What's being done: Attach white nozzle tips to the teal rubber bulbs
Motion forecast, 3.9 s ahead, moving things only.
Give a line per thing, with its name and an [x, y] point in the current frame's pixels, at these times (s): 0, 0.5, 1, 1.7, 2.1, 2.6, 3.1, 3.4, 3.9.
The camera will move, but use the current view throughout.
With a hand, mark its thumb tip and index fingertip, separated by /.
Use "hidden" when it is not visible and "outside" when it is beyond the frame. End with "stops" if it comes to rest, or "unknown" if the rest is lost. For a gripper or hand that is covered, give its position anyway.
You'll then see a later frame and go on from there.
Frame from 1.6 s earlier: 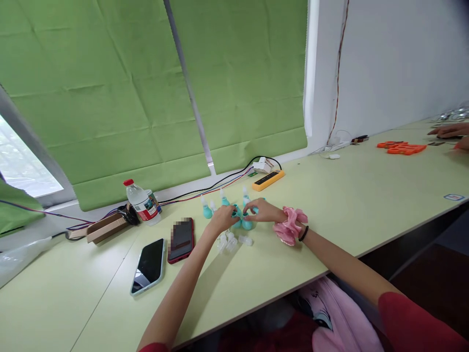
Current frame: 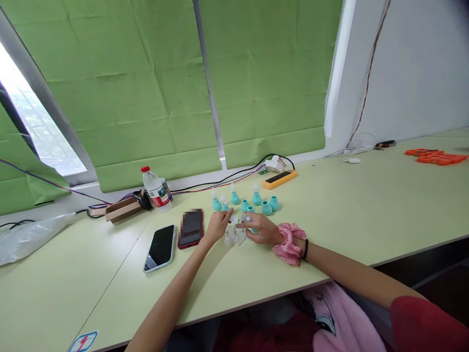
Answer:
teal rubber bulb: [252, 229] [250, 221] [251, 221] [249, 219] [252, 214] [249, 231] [248, 232] [247, 231] [275, 189]
left hand: [234, 211]/[231, 225] [234, 219]/[235, 220] [243, 219]/[245, 223] [238, 222]/[240, 226] [232, 222]/[235, 221] [244, 222]/[241, 232] [240, 218]/[239, 234] [235, 213]/[235, 233] [238, 220]/[236, 221]
right hand: [246, 230]/[236, 230] [245, 224]/[240, 213] [246, 222]/[245, 217] [247, 218]/[245, 214] [247, 215]/[242, 207] [243, 233]/[244, 233] [242, 234]/[242, 236] [241, 232]/[242, 233] [270, 189]/[269, 187]

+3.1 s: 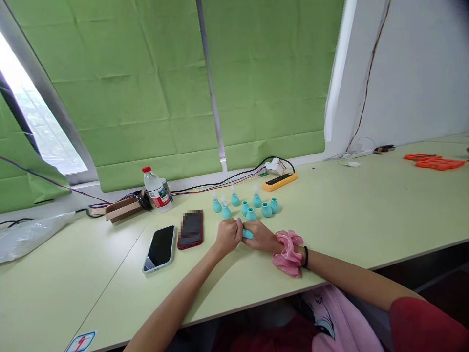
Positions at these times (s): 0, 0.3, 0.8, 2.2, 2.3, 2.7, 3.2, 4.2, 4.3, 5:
teal rubber bulb: [248, 234] [247, 233] [275, 192] [282, 198] stops
teal rubber bulb: [226, 212] [226, 212] [226, 212] [224, 208] [225, 206] [250, 227] [251, 225] [251, 222] stops
left hand: [240, 220]/[239, 236] [235, 215]/[234, 234] [238, 222]/[236, 223] [230, 215]/[229, 204] [231, 213]/[232, 204] [254, 233]/[247, 223] [236, 214]/[236, 226] [240, 221]/[241, 220] stops
right hand: [242, 235]/[241, 238] [240, 234]/[242, 234] [270, 191]/[269, 189] [278, 191]/[281, 185] [275, 191]/[277, 185] [246, 220]/[243, 220] [244, 227]/[242, 220] [244, 223]/[247, 219] stops

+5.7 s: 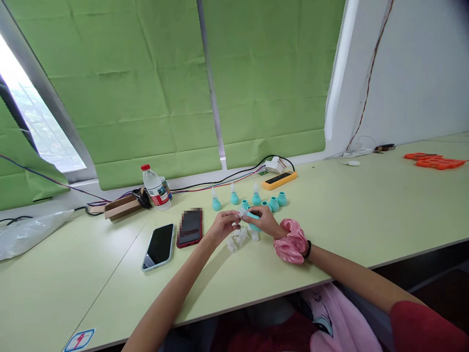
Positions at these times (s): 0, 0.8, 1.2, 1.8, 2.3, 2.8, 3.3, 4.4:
teal rubber bulb: [253, 217] [251, 221] [248, 231] [247, 232] [262, 203] [290, 181] [292, 195] [290, 196]
pile of white nozzle tips: [239, 237] [239, 237] [239, 237] [239, 237] [239, 237] [249, 233] [246, 234] [242, 233]
left hand: [240, 218]/[241, 219] [230, 215]/[234, 217] [241, 220]/[238, 234] [240, 218]/[233, 234] [244, 225]/[242, 223] [253, 240]/[245, 220] [239, 223]/[235, 215] [246, 246]/[240, 218]
right hand: [243, 218]/[245, 219] [242, 225]/[246, 222] [239, 235]/[243, 235] [239, 243]/[248, 241] [255, 200]/[258, 207] [287, 177]/[289, 174] [289, 190]/[292, 193] [243, 240]/[239, 228]

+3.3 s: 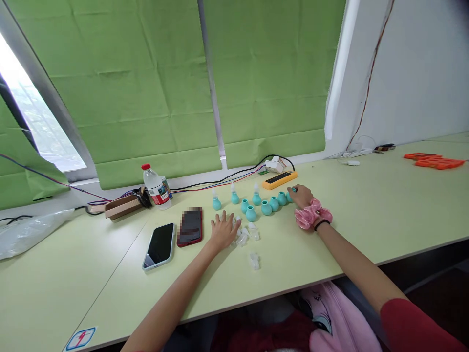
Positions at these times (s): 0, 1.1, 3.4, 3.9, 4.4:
pile of white nozzle tips: [246, 233] [242, 232] [226, 215] [226, 215] [238, 221]
left hand: [239, 222]/[235, 215] [246, 245]/[240, 217] [232, 225]/[231, 211] [236, 226]/[236, 212] [238, 228]/[236, 214]
right hand: [289, 190]/[292, 192] [243, 239]/[239, 227] unknown

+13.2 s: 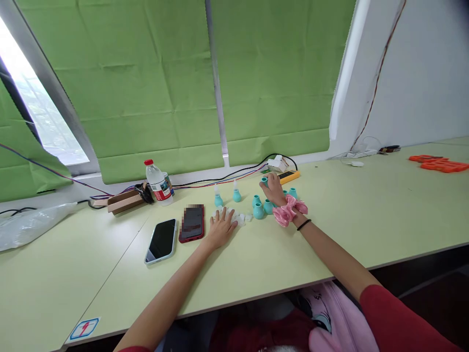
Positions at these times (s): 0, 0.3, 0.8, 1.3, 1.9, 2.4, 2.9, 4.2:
teal rubber bulb: [265, 182] [266, 193] hidden hidden [266, 198] stops
teal rubber bulb: [218, 200] [218, 200] [220, 200] [230, 196] [238, 217] stops
left hand: [237, 223]/[235, 211] [239, 224]/[236, 210] [221, 191]/[218, 182] [219, 196]/[215, 192] [224, 210]/[224, 207] [225, 218]/[226, 217] [232, 217]/[231, 212] [230, 217]/[233, 217]
right hand: [262, 182]/[263, 179] [267, 192]/[266, 190] [265, 187]/[266, 187] [237, 204]/[238, 186] [228, 215]/[231, 221] unknown

